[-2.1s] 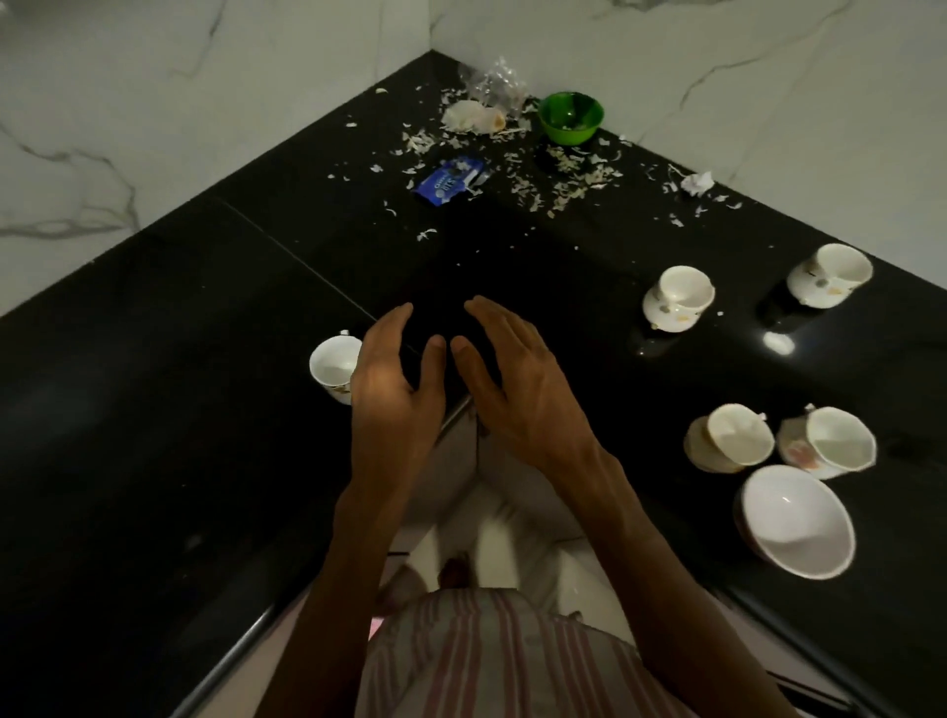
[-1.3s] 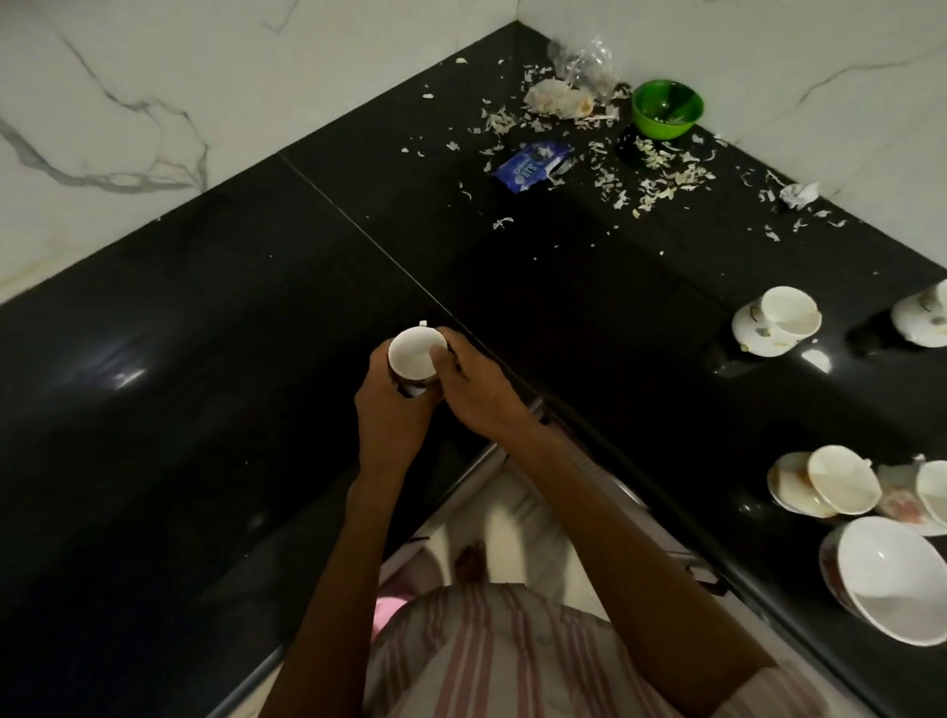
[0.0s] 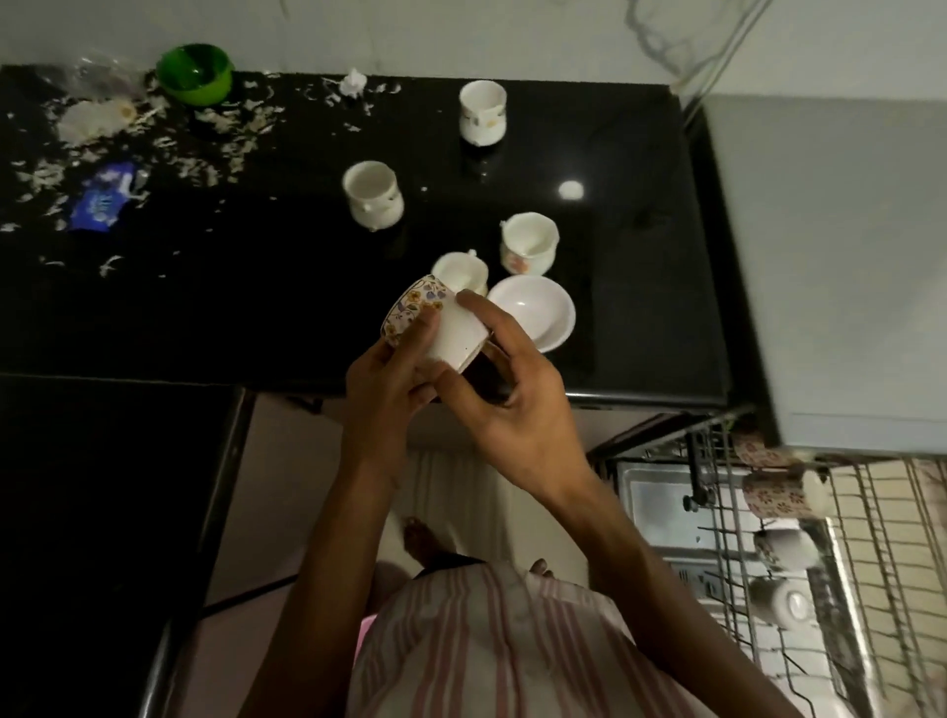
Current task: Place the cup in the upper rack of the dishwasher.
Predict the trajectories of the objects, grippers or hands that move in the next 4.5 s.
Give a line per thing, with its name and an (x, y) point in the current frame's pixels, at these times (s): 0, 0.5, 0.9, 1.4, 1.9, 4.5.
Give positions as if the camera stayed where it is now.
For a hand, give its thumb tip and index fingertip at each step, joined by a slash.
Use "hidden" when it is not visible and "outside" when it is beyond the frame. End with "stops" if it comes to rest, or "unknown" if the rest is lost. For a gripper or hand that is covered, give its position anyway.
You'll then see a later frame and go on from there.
white cup with colorful floral band: (436, 324) (692, 425) (805, 446) (941, 523) outside (829, 456)
left hand: (445, 323)/(442, 316) (672, 401)/(662, 391) (774, 419)/(782, 424) (926, 495)/(910, 512) outside (821, 448)/(819, 436)
right hand: (446, 372)/(471, 301) (655, 468)/(716, 394) (753, 478)/(850, 429) (888, 547)/outside outside (820, 465)/(834, 455)

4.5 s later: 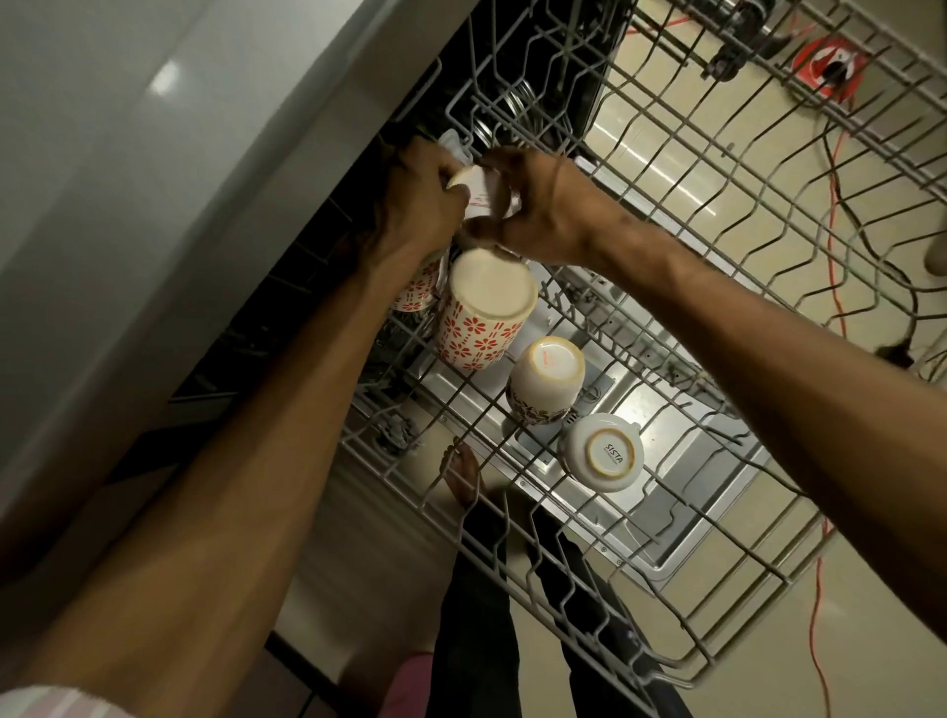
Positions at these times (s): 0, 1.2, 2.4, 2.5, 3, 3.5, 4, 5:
left hand: (462, 187)/(454, 167) (533, 405)/(476, 311) unknown
right hand: (463, 230)/(486, 176) (591, 407)/(612, 233) unknown

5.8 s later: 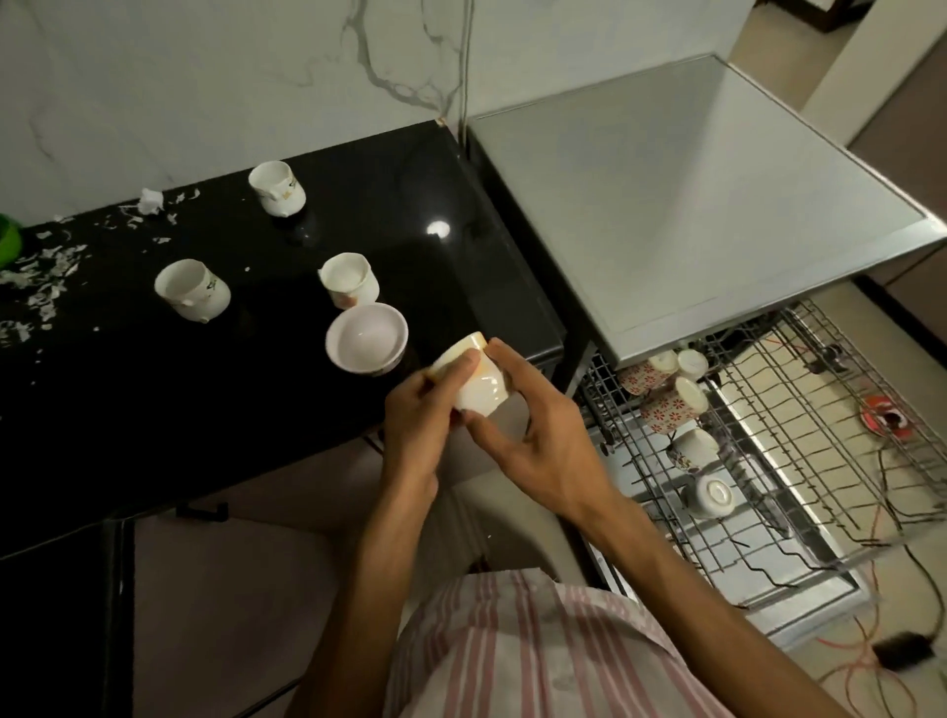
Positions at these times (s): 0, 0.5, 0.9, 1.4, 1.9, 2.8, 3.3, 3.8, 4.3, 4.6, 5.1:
white cup with yellow band: (473, 376) (610, 412) (693, 422) (791, 440) (816, 437) (754, 384) (727, 387) (715, 390) (705, 396) stops
left hand: (469, 358)/(463, 358) (615, 387)/(625, 403) (717, 410)/(684, 418) (843, 444)/(738, 420) (850, 455)/(787, 440) (752, 380)/(739, 375) (730, 382)/(725, 371) (727, 381)/(715, 374) (714, 388)/(701, 380) (712, 391)/(701, 382) (717, 373)/(707, 365)
right hand: (469, 417)/(487, 343) (593, 443)/(635, 378) (675, 451)/(721, 394) (771, 455)/(811, 415) (800, 464)/(837, 421) (741, 396)/(760, 370) (720, 397)/(730, 376) (707, 399)/(715, 378) (699, 409)/(705, 389) (697, 411)/(706, 389) (715, 405)/(738, 383)

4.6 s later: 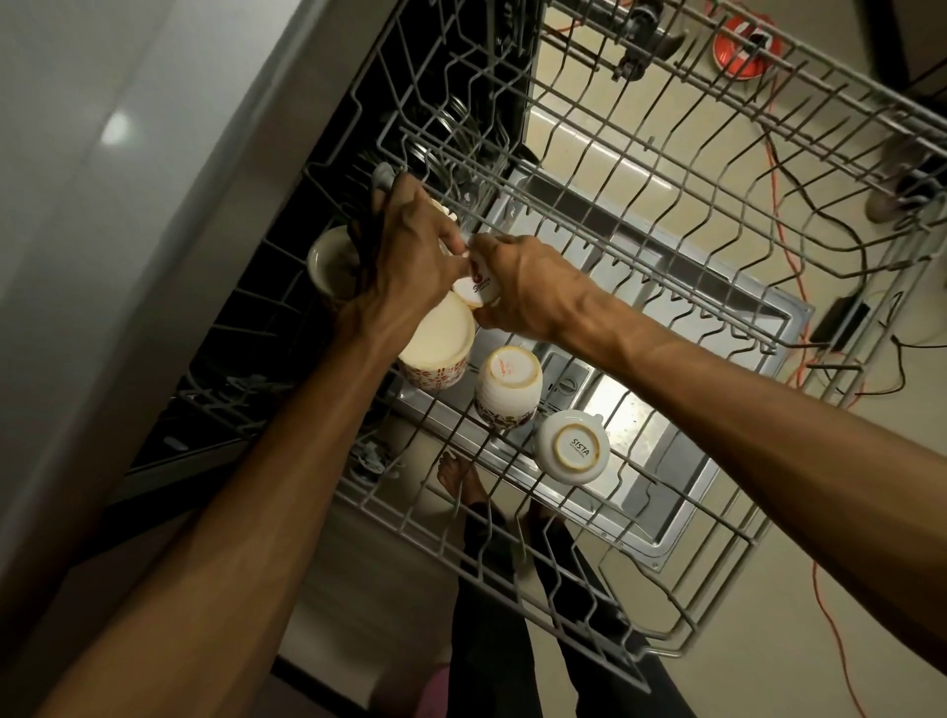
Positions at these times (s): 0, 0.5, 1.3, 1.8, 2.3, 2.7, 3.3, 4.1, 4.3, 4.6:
left hand: (480, 260)/(456, 250) (453, 240)/(433, 226) (483, 354)/(442, 299) (326, 583)/(212, 414) unknown
right hand: (479, 312)/(474, 254) (489, 305)/(508, 221) (513, 336)/(518, 246) unknown

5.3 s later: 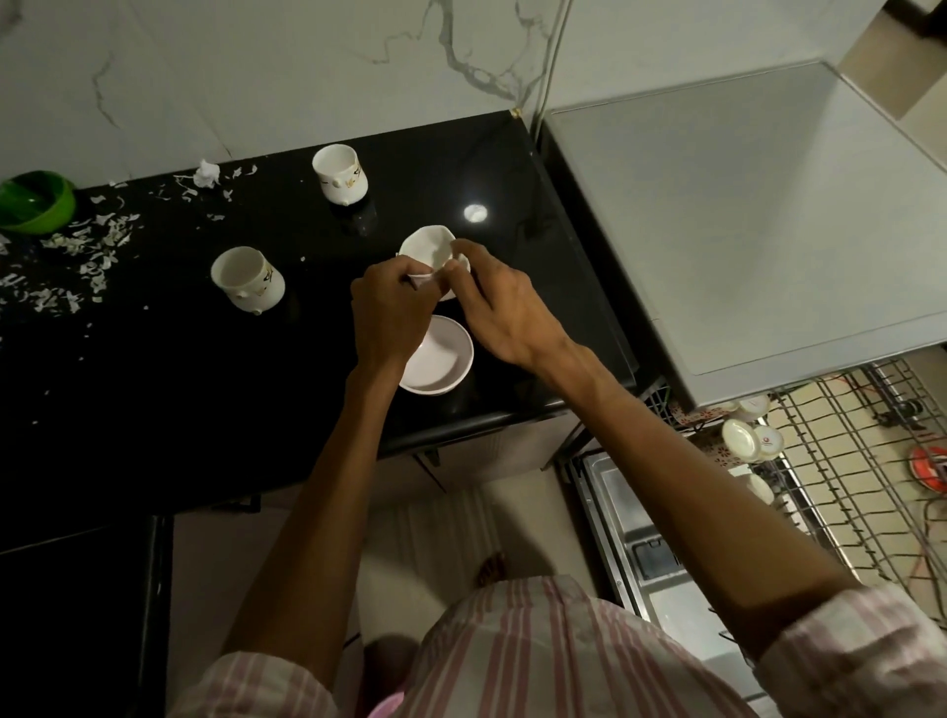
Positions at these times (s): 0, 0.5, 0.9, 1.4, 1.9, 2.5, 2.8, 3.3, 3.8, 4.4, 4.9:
faceted white cup with pink flower: (432, 258) (530, 336) (606, 383) (685, 418) (781, 462) (830, 505) (861, 525) (877, 516) (825, 488) (797, 474) (789, 476)
left hand: (448, 267)/(436, 291) (514, 335)/(515, 357) (589, 369)/(589, 397) (680, 399)/(682, 433) (782, 443)/(755, 449) (823, 468)/(824, 485) (851, 489)/(858, 509) (884, 501)/(861, 487) (821, 473)/(816, 466) (806, 464)/(788, 456) (798, 464)/(786, 452)
right hand: (455, 263)/(453, 248) (527, 379)/(554, 309) (596, 420)/(638, 350) (681, 448)/(733, 391) (813, 476)/(825, 443) (854, 547)/(904, 476) (882, 552)/(927, 494) (869, 525)/(908, 491) (813, 490)/(845, 468) (786, 478)/(809, 462) (777, 484)/(798, 465)

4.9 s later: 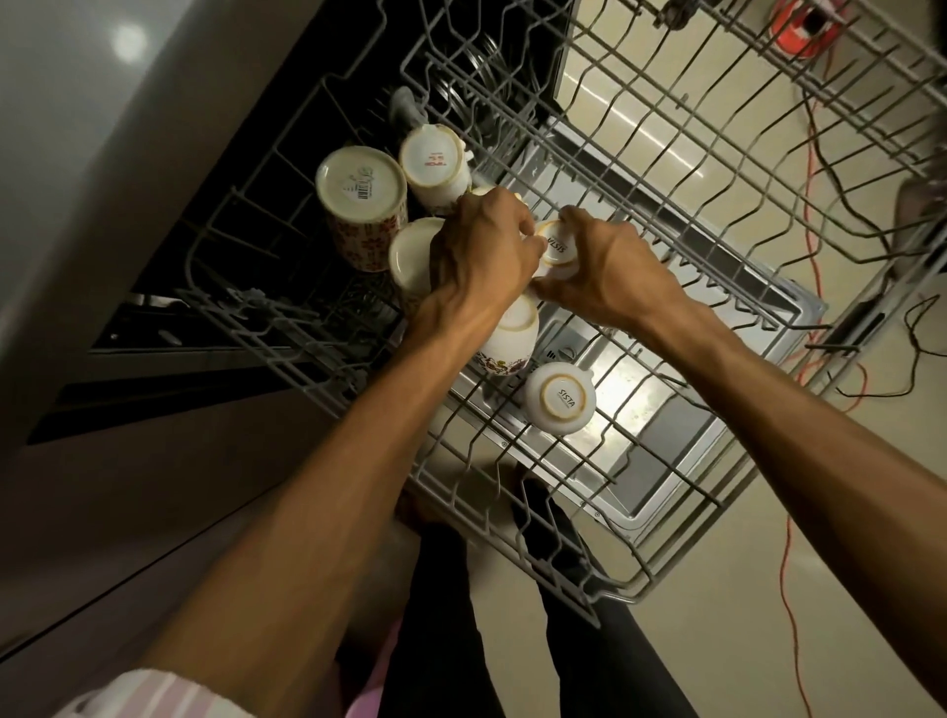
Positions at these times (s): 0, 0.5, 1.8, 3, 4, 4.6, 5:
left hand: (544, 229)/(526, 214) (540, 233)/(527, 210) (519, 302)/(507, 271) outside unknown
right hand: (532, 286)/(556, 221) (536, 293)/(558, 206) (563, 303)/(579, 249) unknown

